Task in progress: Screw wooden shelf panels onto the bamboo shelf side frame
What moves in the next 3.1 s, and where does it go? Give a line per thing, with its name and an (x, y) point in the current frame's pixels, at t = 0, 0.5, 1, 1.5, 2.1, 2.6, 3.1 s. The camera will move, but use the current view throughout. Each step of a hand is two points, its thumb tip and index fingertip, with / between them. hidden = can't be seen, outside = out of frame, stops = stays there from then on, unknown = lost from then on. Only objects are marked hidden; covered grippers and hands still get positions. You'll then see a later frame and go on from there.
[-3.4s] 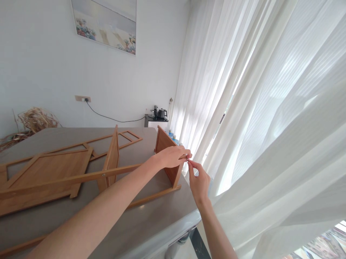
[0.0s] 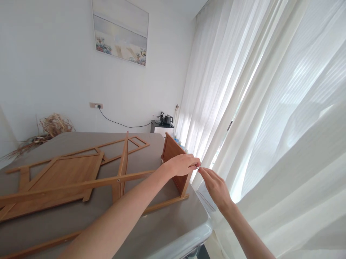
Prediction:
right hand: (205, 176)/(196, 169) (203, 177)/(197, 169) (204, 175)/(196, 171) (198, 170)/(195, 172) (201, 174)/(199, 177) stops

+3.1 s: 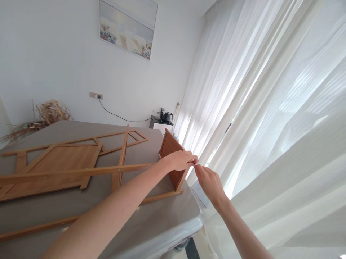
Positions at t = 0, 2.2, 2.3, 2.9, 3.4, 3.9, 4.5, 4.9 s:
right hand: (197, 169)/(195, 174) (204, 171)/(196, 171) (204, 171)/(196, 171) (195, 170)/(195, 173) (200, 172)/(197, 175) (202, 171)/(197, 173) stops

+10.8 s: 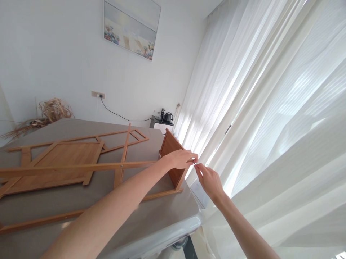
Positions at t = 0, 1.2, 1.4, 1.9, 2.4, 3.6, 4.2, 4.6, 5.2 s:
right hand: (198, 168)/(197, 171) (195, 165)/(194, 170) (195, 164)/(194, 170) (196, 168)/(195, 171) (203, 172)/(196, 171) (200, 169)/(199, 173) (205, 171)/(197, 170) (203, 169)/(195, 166) (195, 168)/(194, 172)

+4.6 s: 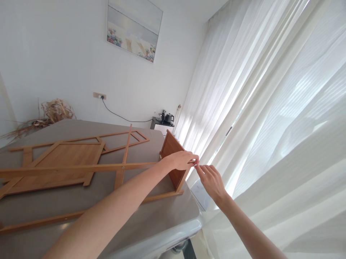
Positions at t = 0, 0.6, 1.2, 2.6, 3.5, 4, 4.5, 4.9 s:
right hand: (203, 170)/(196, 167) (195, 169)/(194, 173) (201, 170)/(198, 174) (201, 169)/(197, 170) (203, 170)/(196, 167) (204, 170)/(195, 165) (197, 168)/(195, 170) (199, 170)/(197, 171)

